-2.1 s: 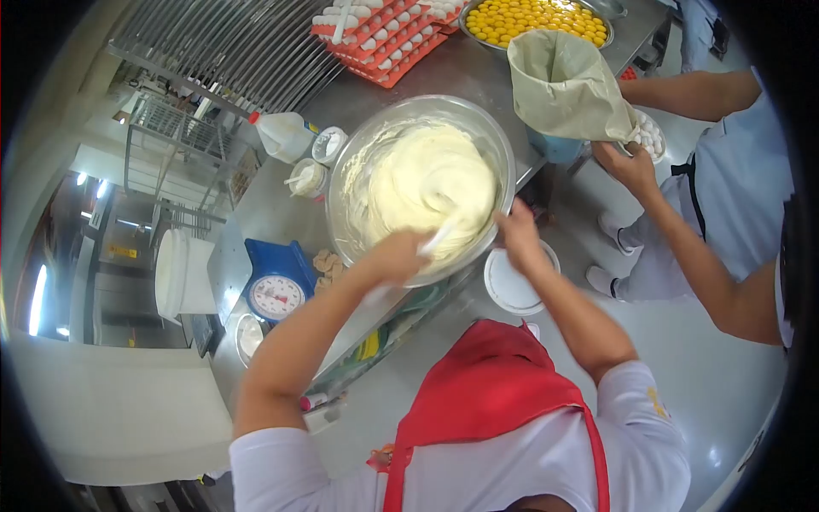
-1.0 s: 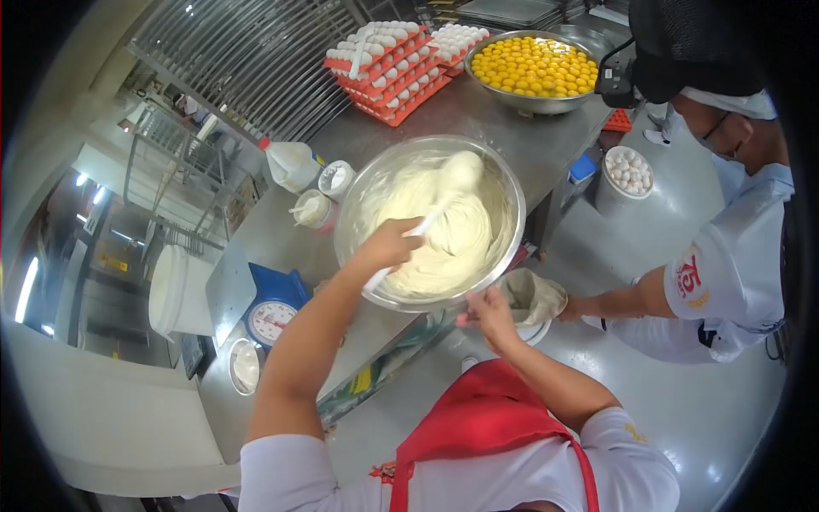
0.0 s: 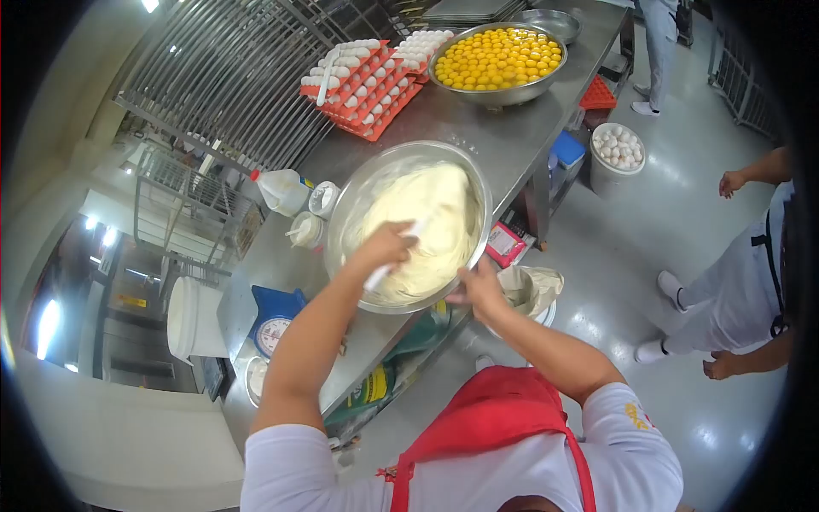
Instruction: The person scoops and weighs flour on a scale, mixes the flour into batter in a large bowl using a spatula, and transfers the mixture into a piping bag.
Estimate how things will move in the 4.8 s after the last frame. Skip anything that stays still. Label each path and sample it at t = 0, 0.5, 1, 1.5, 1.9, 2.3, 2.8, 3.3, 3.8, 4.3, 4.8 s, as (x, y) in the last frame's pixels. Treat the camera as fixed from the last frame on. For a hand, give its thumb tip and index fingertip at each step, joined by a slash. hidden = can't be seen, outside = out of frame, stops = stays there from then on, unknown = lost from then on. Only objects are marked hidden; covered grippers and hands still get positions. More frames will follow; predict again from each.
large steel mixing bowl of batter: (409, 227) (420, 214) (402, 206) (393, 201) (396, 192) (423, 172) (430, 176) (426, 183) (426, 179) (434, 175) (432, 161)
long white spatula: (409, 238) (441, 251) (417, 209) (423, 198) (402, 187) (443, 178) (464, 163) (448, 176) (466, 157) (450, 150) (482, 141)
left hand: (409, 252)/(414, 232) (438, 271)/(445, 248) (425, 220)/(430, 205) (426, 205)/(432, 194) (415, 188)/(418, 180) (457, 182)/(448, 175) (472, 165)/(465, 158) (464, 178)/(453, 173) (478, 157)/(465, 155) (470, 146)/(449, 146) (487, 141)/(469, 148)
right hand: (458, 266)/(462, 255) (495, 220)/(495, 211) (485, 236)/(490, 229) (486, 208)/(489, 205) (488, 187)/(490, 186) (498, 160)/(500, 164) (492, 147)/(493, 150) (502, 155)/(502, 158) (474, 136)/(471, 137) (493, 144)/(495, 146) (479, 121)/(479, 119)

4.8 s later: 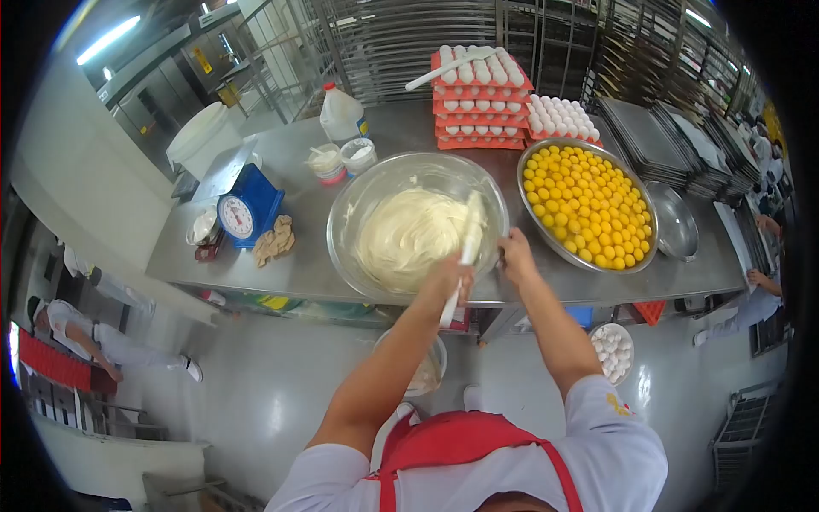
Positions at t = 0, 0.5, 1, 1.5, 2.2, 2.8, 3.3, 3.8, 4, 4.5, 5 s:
large steel mixing bowl of batter: (418, 228) (418, 235) (411, 236) (412, 237) (407, 231) stops
long white spatula: (466, 257) (424, 231) (473, 262) (426, 231) (353, 244) (287, 344) (392, 356) (395, 353) (377, 351) (362, 385) (333, 392)
beige cloth piping bag: (425, 372) (425, 372) (425, 372) (425, 372) (425, 372) (425, 372) (405, 357) (403, 359) (403, 358) (364, 363) (363, 352)
left hand: (463, 264)/(456, 249) (440, 248)/(441, 227) (485, 281)/(482, 256) (445, 243)/(437, 228) (323, 287)/(321, 279) (253, 393)/(257, 391) (385, 363)/(385, 362) (385, 349)/(385, 349) (372, 352)/(372, 353) (369, 387)/(372, 388) (322, 413)/(329, 400)
right hand: (496, 236)/(499, 235) (477, 285)/(474, 285) (496, 236)/(496, 239) (484, 269)/(488, 273) (478, 243)/(479, 236) (448, 378)/(456, 377) (421, 382)/(426, 368) (422, 374)/(425, 367) (420, 375)/(424, 368) (388, 379)/(384, 372) (383, 366)/(381, 357)

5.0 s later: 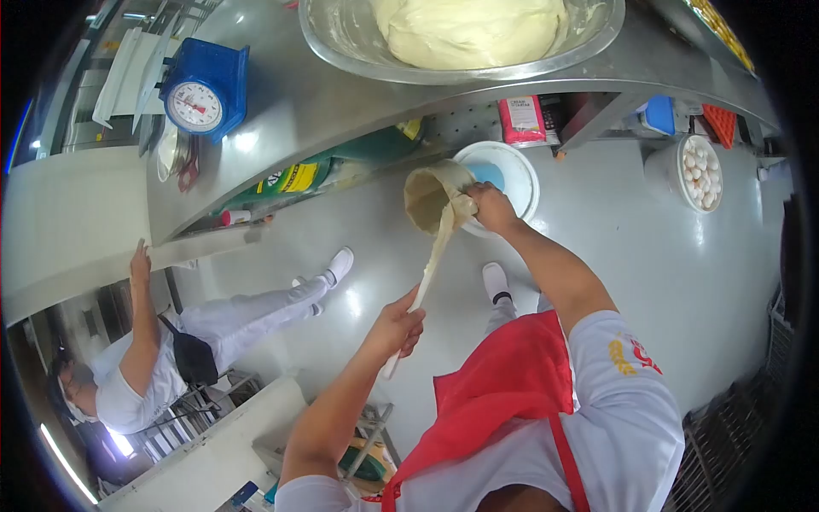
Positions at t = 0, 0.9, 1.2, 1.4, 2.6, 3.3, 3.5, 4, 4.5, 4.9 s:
long white spatula: (427, 275) (504, 299) (510, 305) (485, 287) (447, 273) (426, 277) (431, 266) (388, 281) (341, 273) (280, 216)
beige cloth piping bag: (439, 197) (507, 201) (527, 174) (540, 188) (495, 238) (463, 216) (462, 235) (481, 174) (487, 174) (498, 186)
light blue plastic container: (485, 178) (562, 185) (574, 197) (559, 238) (531, 273) (503, 260) (499, 272) (494, 229) hidden hidden
left hand: (424, 316)/(424, 288) (504, 326)/(494, 315) (497, 365)/(489, 354) (481, 373)/(471, 366) (465, 343)/(459, 344) (450, 343)/(462, 345) (448, 339)/(464, 344) (420, 340)/(430, 346) (375, 350)/(393, 335) (323, 330)/(365, 315)
right hand: (476, 207)/(469, 195) (532, 212)/(523, 194) (543, 200)/(547, 178) (554, 215)/(559, 190) (522, 259)/(525, 230) (496, 245)/(495, 218) (496, 251)/(496, 223) (516, 200)/(513, 177) (518, 196)/(548, 155) (532, 185)/(534, 145)

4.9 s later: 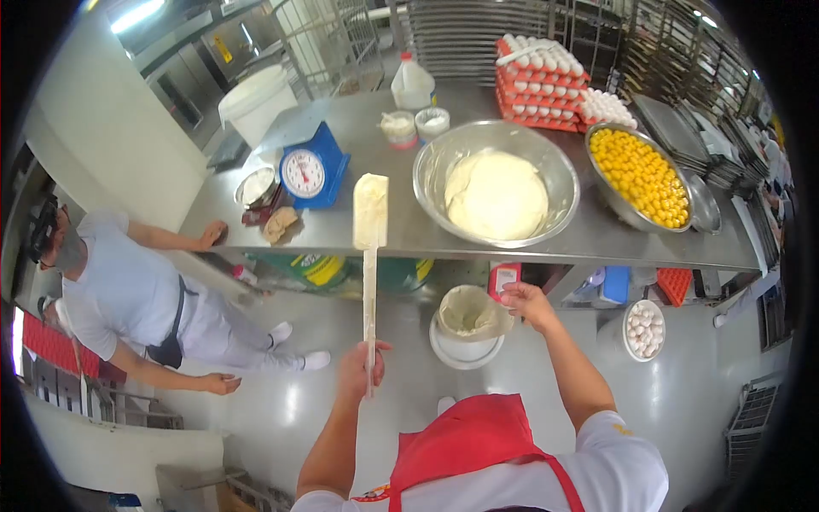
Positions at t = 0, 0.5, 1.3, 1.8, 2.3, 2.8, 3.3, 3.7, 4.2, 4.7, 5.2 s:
large steel mixing bowl of batter: (495, 183) (495, 183) (495, 183) (497, 191) (485, 199) (482, 191) (482, 188) (476, 183) (471, 197) (472, 202) (477, 191)
long white spatula: (370, 269) (412, 209) (430, 171) (413, 209) (432, 183) (450, 176) (466, 209) (433, 218) (400, 205) (390, 245) (425, 262)
left hand: (364, 343)/(386, 350) (422, 289)/(418, 295) (411, 237)/(410, 222) (381, 260)/(381, 244) (407, 213)/(405, 203) (413, 203)/(414, 190) (422, 220)/(430, 206) (395, 233)/(404, 219) (362, 240)/(370, 219) (363, 297)/(359, 279) (381, 314)/(383, 289)
right hand: (501, 305)/(506, 287) (565, 227)/(576, 226) (536, 267)/(517, 218) (561, 205)/(567, 207) (562, 193)/(564, 186) (557, 183)/(556, 174) (556, 181)/(556, 172) (553, 183)/(552, 174) (552, 192)/(552, 182) (555, 195)/(555, 186) (560, 189)/(559, 183)

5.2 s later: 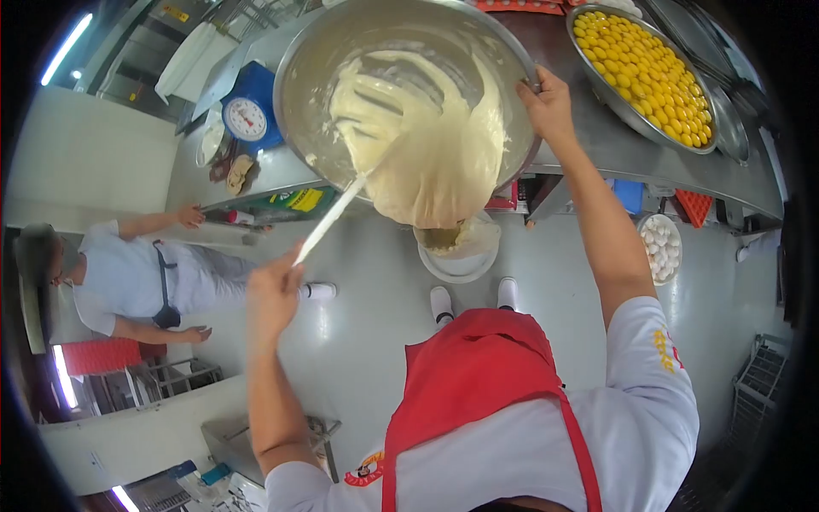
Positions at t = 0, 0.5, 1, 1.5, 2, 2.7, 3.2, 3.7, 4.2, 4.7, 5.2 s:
large steel mixing bowl of batter: (408, 100) (408, 103) (399, 120) (396, 123) (398, 130) (397, 126) (396, 121) (415, 126) (442, 104) (427, 101) (416, 106)
long white spatula: (343, 202) (367, 192) (335, 180) (321, 197) (377, 234) (401, 250) (371, 243) (368, 252) (400, 266) (327, 254) (356, 105)
left hand: (300, 271)/(298, 243) (328, 217)/(342, 190) (287, 222)/(294, 202) (291, 257)/(288, 238) (357, 286)/(354, 266) (350, 280)/(366, 256) (328, 260)/(346, 241) (327, 285)/(333, 266) (378, 302)/(387, 307) (290, 308)/(313, 309) (245, 110)/(242, 110)
right hand: (520, 84)/(519, 76) (514, 87)/(516, 79) (511, 94)/(515, 89) (510, 98)/(516, 95) (511, 97)/(518, 93) (506, 93)/(510, 88) (506, 86)/(503, 74) (517, 65)/(521, 54) (522, 57)/(536, 56) (504, 35)/(506, 33) (534, 146)/(529, 150)

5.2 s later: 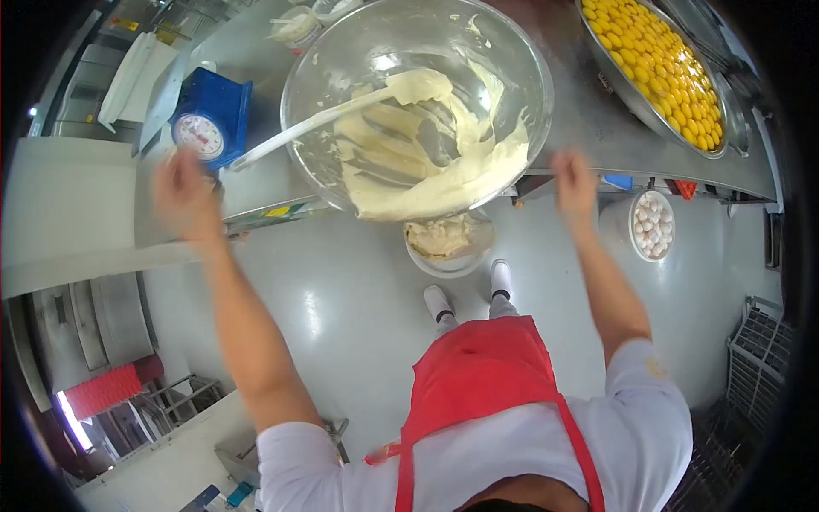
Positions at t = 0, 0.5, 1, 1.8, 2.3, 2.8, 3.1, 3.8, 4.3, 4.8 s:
large steel mixing bowl of batter: (417, 108) (417, 108) (417, 108) (417, 108) (413, 100) (411, 113) (395, 140) (373, 182) (366, 177) (385, 177)
long white spatula: (335, 114) (335, 114) (335, 114) (335, 114) (342, 111) (351, 132) (378, 224) (237, 251) (287, 239) (332, 234)
left hand: (193, 152)/(189, 151) (398, 225)/(407, 224) (400, 219)/(394, 208) (390, 241)/(387, 241) (280, 159)/(267, 135) (255, 216)/(276, 163) (376, 252)/(382, 238) (224, 323)/(224, 270) (266, 293)/(264, 270) (305, 281)/(305, 257)
right hand: (558, 159)/(552, 163) (499, 200)/(498, 199) (479, 208)/(476, 207) (480, 241)/(487, 244) (497, 24)/(506, 26) (540, 51)/(518, 35) (536, 97)/(525, 80) (525, 131)/(520, 118) (528, 131)/(526, 120) (546, 135)/(557, 127)

